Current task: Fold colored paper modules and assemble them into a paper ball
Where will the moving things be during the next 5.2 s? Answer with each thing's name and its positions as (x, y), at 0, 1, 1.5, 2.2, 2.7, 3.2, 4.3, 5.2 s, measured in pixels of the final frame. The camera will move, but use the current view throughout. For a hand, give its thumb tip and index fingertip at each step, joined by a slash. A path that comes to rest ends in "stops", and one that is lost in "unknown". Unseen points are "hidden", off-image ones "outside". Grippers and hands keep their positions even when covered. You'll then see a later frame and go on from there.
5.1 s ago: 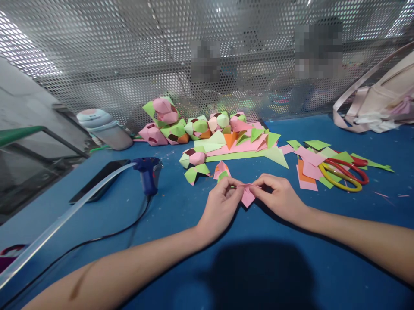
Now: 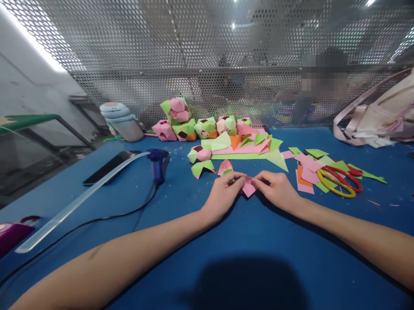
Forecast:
pink folded paper module: (248, 187) (262, 218) (257, 210) (254, 186) (254, 187) (249, 191) (251, 179) (246, 190)
green folded paper module: (227, 173) (227, 173) (227, 173) (226, 180) (226, 184) (241, 180) (241, 186) (240, 182)
left hand: (246, 179)/(250, 179) (255, 211)/(265, 217) (249, 207)/(259, 209) (237, 171)/(237, 170) (223, 178)/(223, 182) (241, 182)/(234, 180) (242, 184)/(239, 182) (242, 182)/(244, 180)
right hand: (254, 180)/(254, 186) (258, 175)/(255, 182) (239, 173)/(235, 174) (256, 180)/(255, 186) (256, 181)/(256, 185) (253, 184)/(249, 188) (255, 176)/(260, 180) (245, 183)/(250, 188)

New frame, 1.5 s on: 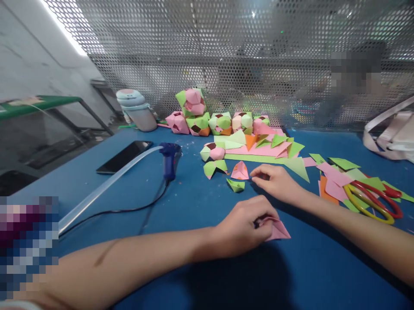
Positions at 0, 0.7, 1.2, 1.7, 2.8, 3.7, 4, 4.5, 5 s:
pink folded paper module: (277, 229) (273, 198) (273, 199) (267, 203) (270, 189) (264, 201) (262, 206) hidden hidden
green folded paper module: (236, 185) (239, 189) (240, 191) (259, 190) (259, 197) (258, 192) (261, 197) (264, 199) (263, 202)
left hand: (267, 222)/(280, 227) (258, 181)/(256, 179) (238, 183)/(237, 188) (259, 192)/(251, 189) (260, 195)/(257, 192) (261, 192)/(262, 190) (263, 195)/(265, 191) (266, 197)/(267, 191) (266, 195)/(262, 194)
right hand: (255, 179)/(250, 180) (276, 192)/(274, 197) (276, 192)/(274, 196) (272, 195)/(267, 199) (275, 186)/(280, 191) (266, 196)/(269, 201) (267, 198)/(271, 201) (272, 196)/(274, 201) (269, 195)/(269, 194)

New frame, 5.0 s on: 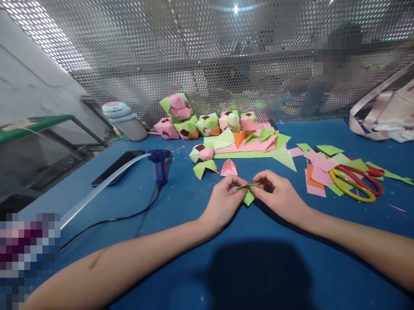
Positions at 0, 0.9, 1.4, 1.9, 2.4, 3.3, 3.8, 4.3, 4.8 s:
pink folded paper module: hidden (245, 197) (245, 197) (250, 189) (247, 188) (250, 196) (250, 199) (247, 199) (249, 202)
green folded paper module: (248, 195) (251, 189) (253, 188) (255, 179) (251, 197) (252, 185) (248, 185) (246, 186) (248, 189)
left hand: (251, 188)/(247, 187) (250, 189)/(256, 182) (251, 186)/(253, 184) (247, 184)/(243, 185) (248, 182)/(245, 175) (252, 189)/(252, 186) (248, 190)/(251, 187) (245, 193)/(250, 190) (244, 195)/(250, 193)
right hand: (254, 188)/(254, 187) (258, 179)/(260, 184) (260, 179)/(261, 183) (260, 176)/(265, 179) (254, 183)/(256, 185) (257, 185)/(252, 182) (254, 189)/(258, 194) (253, 190)/(257, 192) (253, 194)/(256, 198)

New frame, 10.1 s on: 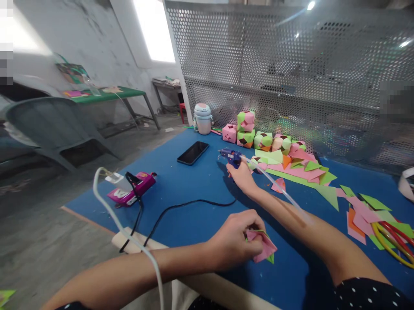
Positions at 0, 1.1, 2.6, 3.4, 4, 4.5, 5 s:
pink folded paper module: (263, 246) (230, 193) (232, 198) (232, 199) (231, 197) (233, 205) (244, 221)
green folded paper module: (270, 257) (233, 186) (234, 190) (235, 191) (234, 192) (237, 201) (247, 216)
blue hot glue gun: (233, 159) (251, 199) (252, 206) (252, 207) (256, 205) (259, 191) (261, 195)
left hand: (253, 239)/(261, 238) (230, 193)/(231, 193) (232, 198)/(231, 198) (233, 198)/(232, 199) (229, 198)/(227, 198) (232, 207)/(230, 205) (240, 222)/(241, 218)
right hand: (230, 165)/(229, 163) (252, 206)/(253, 204) (256, 214)/(254, 210) (257, 216)/(255, 211) (257, 213)/(258, 211) (257, 195)/(256, 192) (277, 217)/(282, 222)

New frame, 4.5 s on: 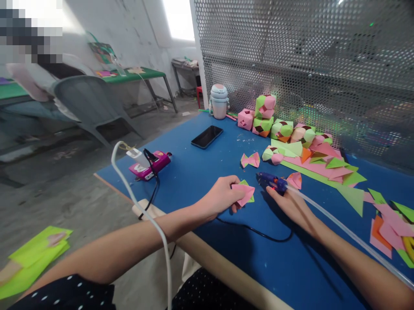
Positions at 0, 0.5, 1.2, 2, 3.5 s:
pink folded paper module: (244, 194) (253, 211) (270, 222) (269, 225) (266, 220)
green folded paper module: (248, 190) (258, 206) (270, 210) (272, 219) (271, 208)
left hand: (243, 196)/(241, 194) (250, 212)/(251, 208) (269, 212)/(267, 211) (266, 214)/(267, 214) (268, 215)/(264, 209)
right hand: (270, 187)/(269, 183) (291, 213)/(295, 219) (273, 214)/(275, 217) stops

